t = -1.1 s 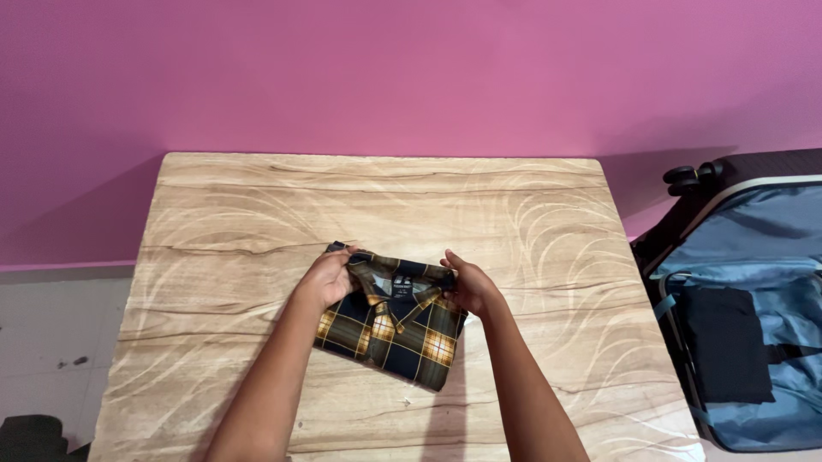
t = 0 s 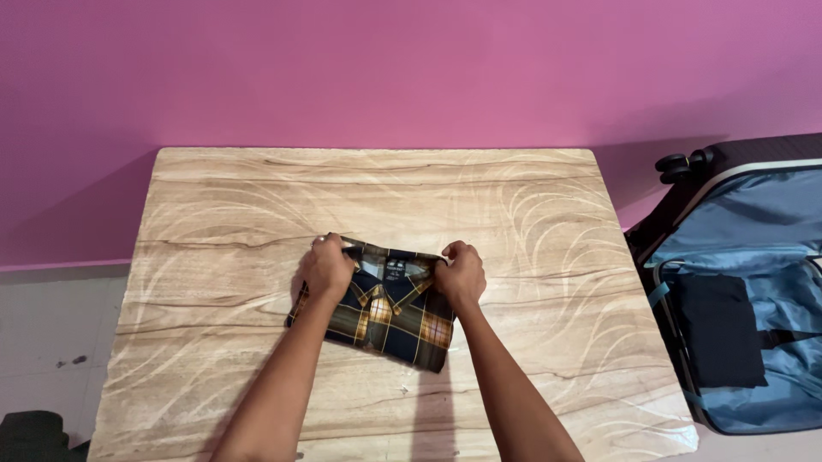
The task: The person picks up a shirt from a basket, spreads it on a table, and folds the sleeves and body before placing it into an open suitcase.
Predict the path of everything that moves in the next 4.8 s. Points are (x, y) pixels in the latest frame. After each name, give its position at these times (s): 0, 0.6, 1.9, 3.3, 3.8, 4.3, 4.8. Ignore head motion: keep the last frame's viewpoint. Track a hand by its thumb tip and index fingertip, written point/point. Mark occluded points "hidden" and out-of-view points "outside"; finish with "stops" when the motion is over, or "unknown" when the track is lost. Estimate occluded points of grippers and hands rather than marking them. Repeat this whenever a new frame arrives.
left hand: (350, 261)/(342, 249) (358, 255)/(338, 234) (313, 259)/(310, 257) (349, 294)/(331, 263) (363, 303)/(337, 269) (360, 304)/(336, 271) (336, 289)/(316, 293)
right hand: (441, 266)/(445, 256) (429, 259)/(445, 253) (440, 265)/(444, 260) (405, 287)/(423, 256) (392, 308)/(416, 268) (402, 295)/(424, 263) (438, 291)/(456, 286)

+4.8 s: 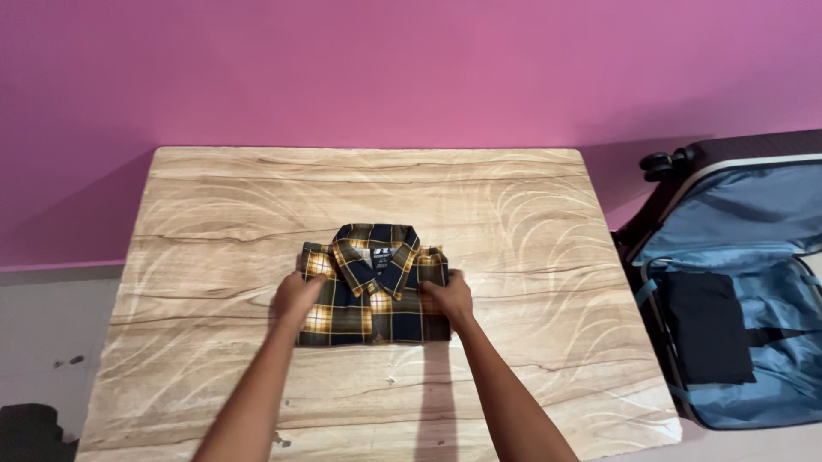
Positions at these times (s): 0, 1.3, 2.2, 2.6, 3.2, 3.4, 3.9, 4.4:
folded yellow and navy plaid shirt: (374, 291) (414, 268) (422, 306) (498, 304) (738, 331) (768, 341) (769, 323) (774, 330)
left hand: (326, 278)/(306, 283) (388, 263)/(365, 267) (391, 305)/(373, 292) (461, 299)/(438, 280) (676, 320)/(650, 297) (707, 332)/(680, 310) (721, 313)/(686, 292) (726, 312)/(692, 308)
right hand: (424, 281)/(443, 277) (449, 261)/(453, 266) (454, 319)/(460, 314) (526, 319)/(530, 317) (752, 346)/(756, 345) (782, 356)/(787, 357) (775, 348)/(780, 343) (786, 355)/(791, 351)

